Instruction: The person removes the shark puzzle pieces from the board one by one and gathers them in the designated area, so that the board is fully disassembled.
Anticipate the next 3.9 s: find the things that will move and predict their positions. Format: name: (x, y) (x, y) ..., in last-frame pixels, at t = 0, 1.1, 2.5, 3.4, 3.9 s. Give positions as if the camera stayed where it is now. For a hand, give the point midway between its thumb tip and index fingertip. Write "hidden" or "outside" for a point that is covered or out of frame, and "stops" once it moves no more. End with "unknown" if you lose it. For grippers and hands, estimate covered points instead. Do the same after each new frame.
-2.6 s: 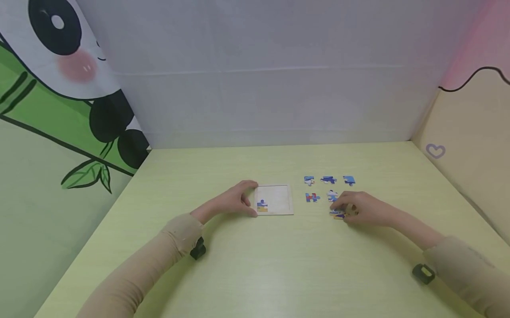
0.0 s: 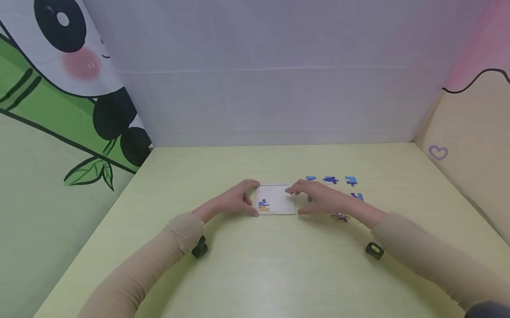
blue and yellow puzzle corner piece: (264, 206) (264, 206) (264, 207) (281, 208) hidden
right hand: (285, 202) (259, 204) (258, 205) (275, 206) unknown

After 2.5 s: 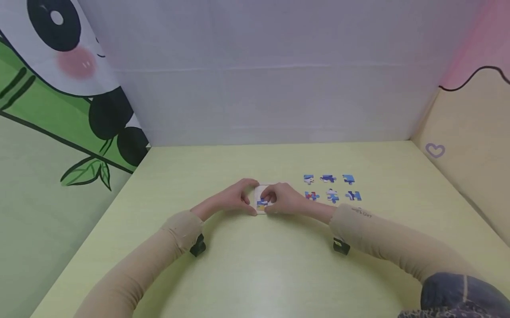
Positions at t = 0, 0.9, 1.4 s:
blue and yellow puzzle corner piece: (262, 206) (280, 206) hidden
right hand: (256, 204) (273, 205) unknown

